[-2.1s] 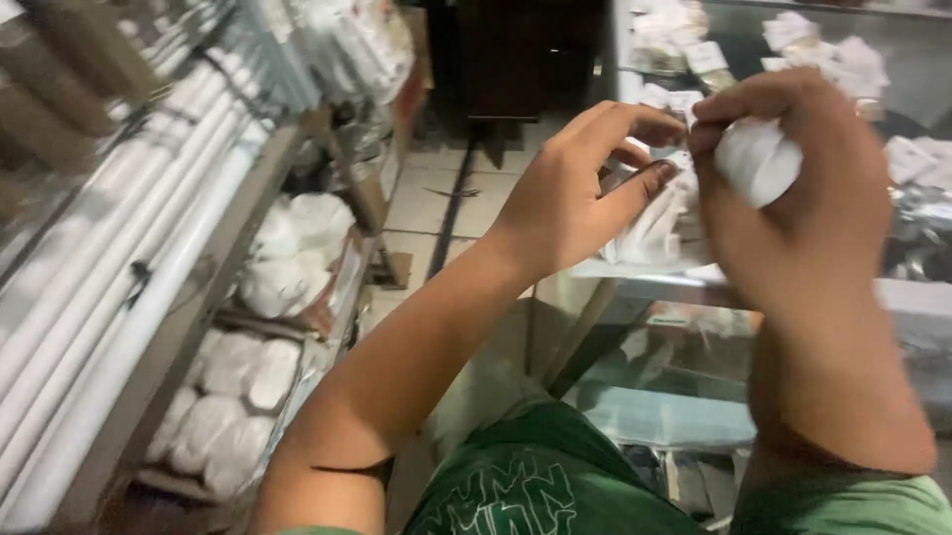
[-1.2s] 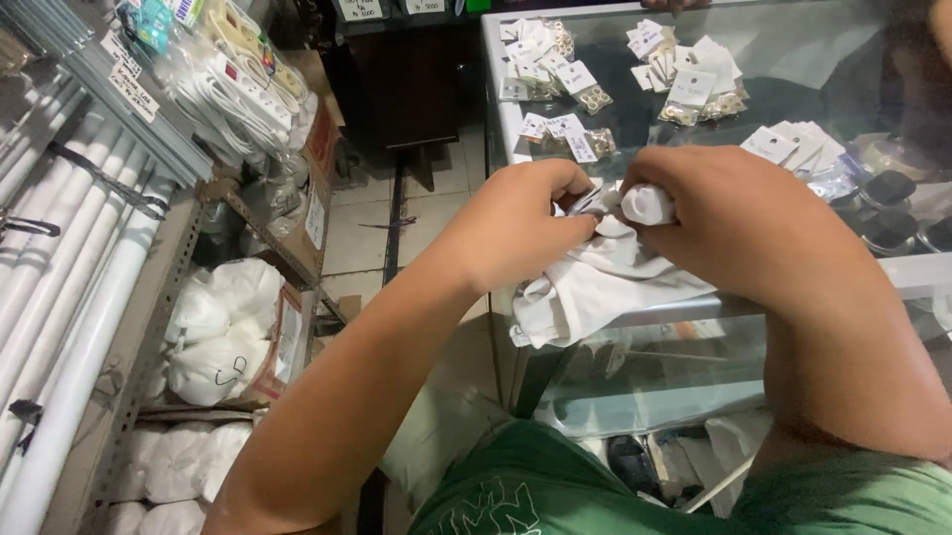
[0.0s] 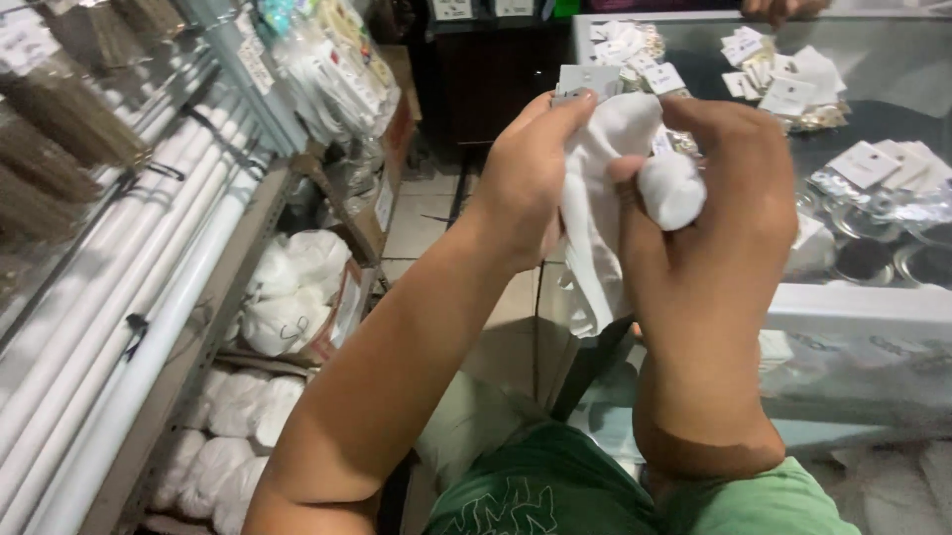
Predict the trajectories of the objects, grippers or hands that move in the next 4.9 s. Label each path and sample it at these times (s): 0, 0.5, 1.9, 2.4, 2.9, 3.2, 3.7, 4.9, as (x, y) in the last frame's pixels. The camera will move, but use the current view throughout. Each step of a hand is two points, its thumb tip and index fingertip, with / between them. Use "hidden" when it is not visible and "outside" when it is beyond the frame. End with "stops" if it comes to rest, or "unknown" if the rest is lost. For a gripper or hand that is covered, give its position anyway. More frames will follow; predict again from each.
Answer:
white cloth: (607, 193) (415, 229) outside outside outside outside outside outside
bunch of small hardware packets with white labels: (586, 89) (368, 146) outside outside outside outside outside outside
left hand: (589, 94)/(596, 113) (384, 180)/(369, 185) outside outside outside outside outside outside
right hand: (636, 153)/(670, 115) (407, 228)/(428, 215) outside outside outside outside outside outside

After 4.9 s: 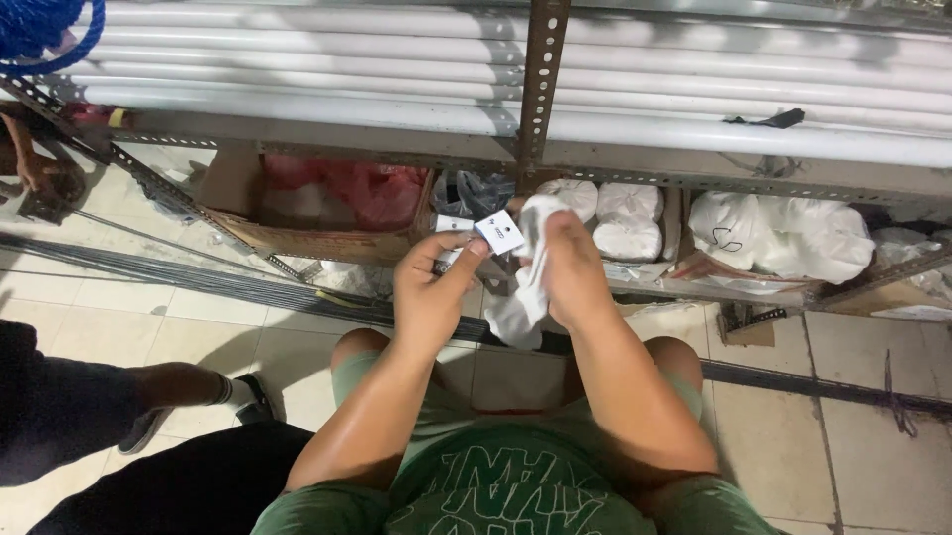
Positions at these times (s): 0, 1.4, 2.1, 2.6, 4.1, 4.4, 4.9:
white cloth: (528, 275) (497, 262) (489, 259) (494, 297) (502, 306) (514, 273) (499, 297)
bunch of small hardware packets with white labels: (476, 239) (437, 231) (457, 225) (449, 240) (465, 250) (471, 247) (459, 247)
left hand: (481, 245)/(477, 240) (468, 221)/(463, 233) (463, 239)/(474, 233) (481, 238)/(475, 237) (487, 249)/(481, 252) stops
right hand: (558, 204)/(519, 228) (490, 218)/(480, 230) (503, 245)/(489, 223) (484, 249)/(492, 229) (498, 227)/(504, 244) (540, 205)/(553, 209) (487, 248)/(500, 249)

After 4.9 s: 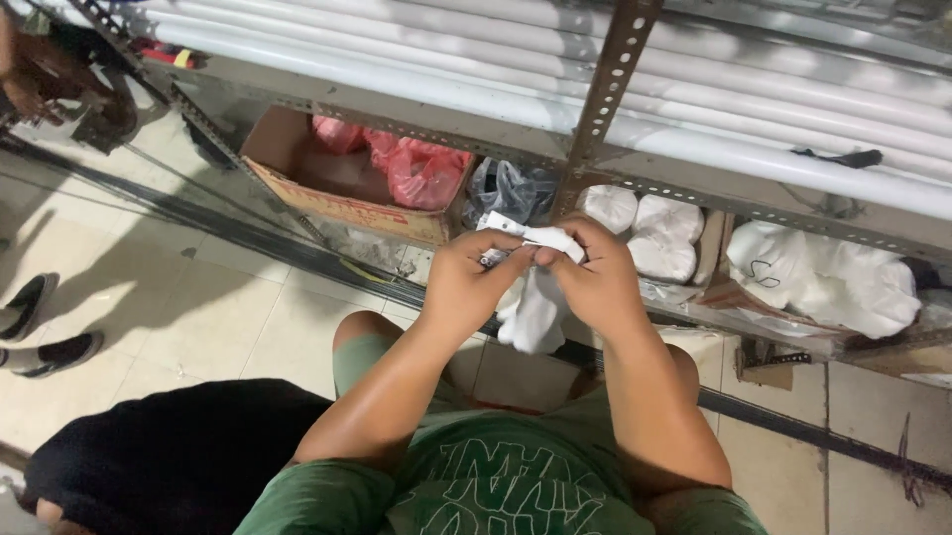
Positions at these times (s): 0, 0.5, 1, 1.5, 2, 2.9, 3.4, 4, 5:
white cloth: (535, 294) (557, 272) (545, 279) (558, 281) (538, 286) (549, 296) (523, 272) (505, 268) (509, 317)
bunch of small hardware packets with white labels: (504, 238) (504, 232) (502, 233) (515, 235) (515, 242) (512, 238) (481, 232) outside hidden
left hand: (529, 242)/(523, 240) (513, 233)/(510, 231) (533, 241)/(532, 226) (541, 242)/(532, 236) (536, 255)/(531, 253) (533, 244)/(524, 241) (515, 229)/(510, 230) outside outside
right hand: (533, 244)/(543, 247) (619, 207)/(601, 212) (568, 220)/(564, 223) (556, 228)/(574, 243) (553, 228)/(550, 232) (558, 234)/(558, 254) (524, 241)/(533, 246) (527, 221)/(525, 223) (522, 264)/(518, 259)

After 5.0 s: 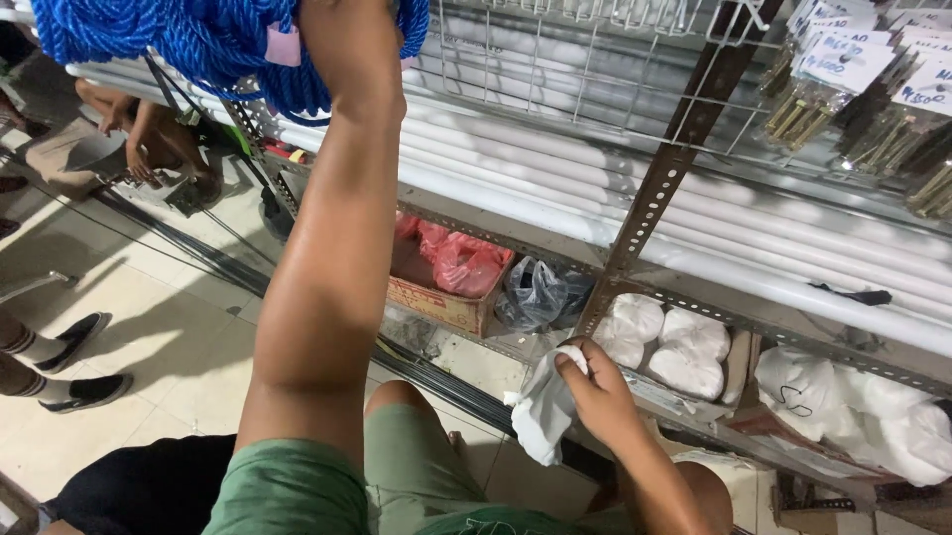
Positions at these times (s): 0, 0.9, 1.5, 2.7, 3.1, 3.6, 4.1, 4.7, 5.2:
white cloth: (546, 404) (534, 411) (525, 416) (523, 411) (524, 412) (525, 414) (534, 407) (576, 384) (593, 359)
bunch of small hardware packets with white labels: hidden hidden hidden outside (426, 0) (419, 5) (429, 70) (547, 297) (553, 301)
left hand: outside/(369, 12) outside/(367, 16) outside/(366, 10) outside/(396, 40) outside outside (427, 88)/(452, 55) (548, 300)/(561, 309) (561, 303)/(569, 310)
right hand: (562, 355)/(558, 351) (548, 363)/(540, 363) (534, 367)/(528, 371) (526, 365)/(526, 371) (532, 368)/(527, 361) (530, 369)/(526, 371) (541, 363)/(541, 370) (599, 330)/(592, 336) (632, 305)/(626, 297)

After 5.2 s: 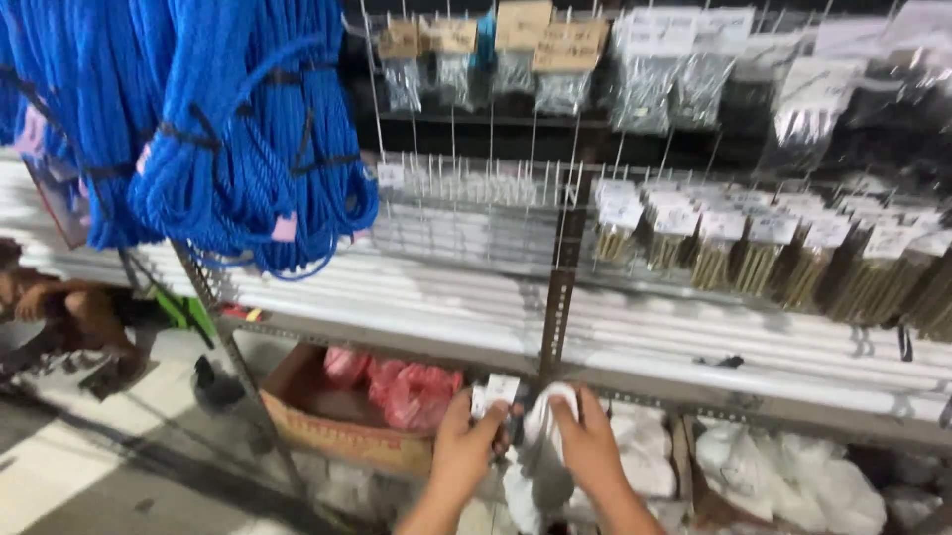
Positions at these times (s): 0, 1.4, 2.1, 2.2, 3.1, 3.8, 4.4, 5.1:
white cloth: (538, 453) (538, 497) (516, 472) (525, 466) (532, 476) (523, 476) (511, 488) (520, 465)
bunch of small hardware packets with white labels: (494, 401) (496, 434) (486, 434) (460, 431) (479, 433) (495, 433) (491, 423) (490, 442)
left hand: (501, 402)/(508, 408) (511, 435)/(508, 432) (488, 440)/(486, 430) (473, 424)/(467, 421) (483, 425)/(478, 440) (504, 417)/(502, 426) (489, 409)/(492, 421) (498, 429)/(498, 437)
right hand: (558, 397)/(554, 393) (519, 428)/(529, 429) (508, 410)/(507, 410) (513, 410)/(512, 409) (524, 426)/(524, 427) (516, 421)/(518, 427) (507, 433)/(506, 442) (514, 431)/(519, 431)

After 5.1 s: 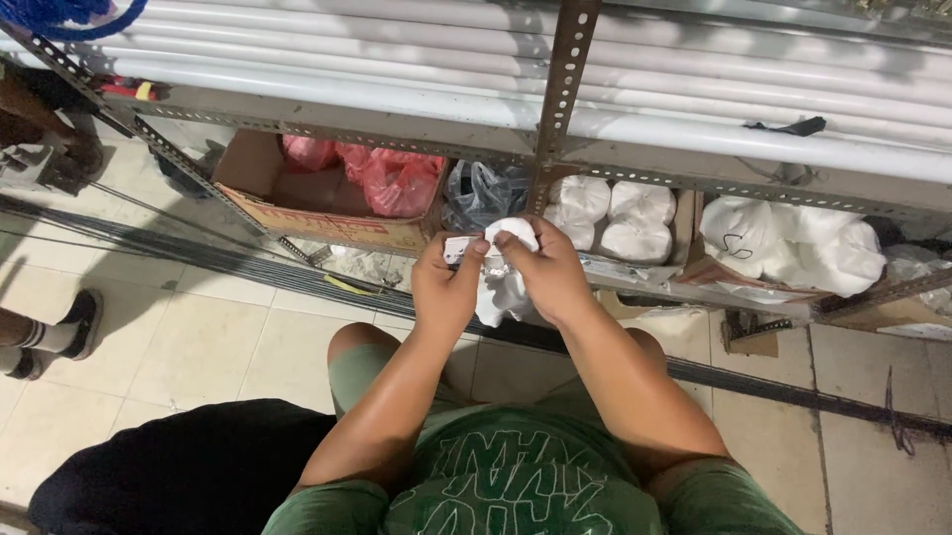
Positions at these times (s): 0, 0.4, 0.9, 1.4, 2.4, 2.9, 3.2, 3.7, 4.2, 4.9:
white cloth: (506, 272) (514, 289) (513, 275) (521, 283) (532, 246) (519, 257) (508, 257) (506, 248) (518, 266) (512, 262)
bunch of small hardware packets with white labels: (467, 251) (471, 248) (486, 270) (476, 245) (431, 218) (467, 218) (464, 228) (470, 233) (480, 234) (470, 193)
left hand: (477, 236)/(478, 244) (479, 243)/(476, 254) (491, 255)/(484, 257) (481, 242)/(473, 237) (440, 209)/(447, 207) (479, 216)/(476, 212) (474, 228)/(476, 229) (470, 237)/(478, 237) (472, 233)/(482, 225) (478, 190)/(479, 205)
right hand: (499, 235)/(504, 233) (519, 220)/(514, 231) (493, 236)/(500, 232) (499, 227)/(508, 238) (503, 197)/(513, 207) (501, 195)/(503, 199) (507, 232)/(512, 206) (495, 223)/(496, 209) (501, 215)/(499, 203) (513, 194)/(521, 176)

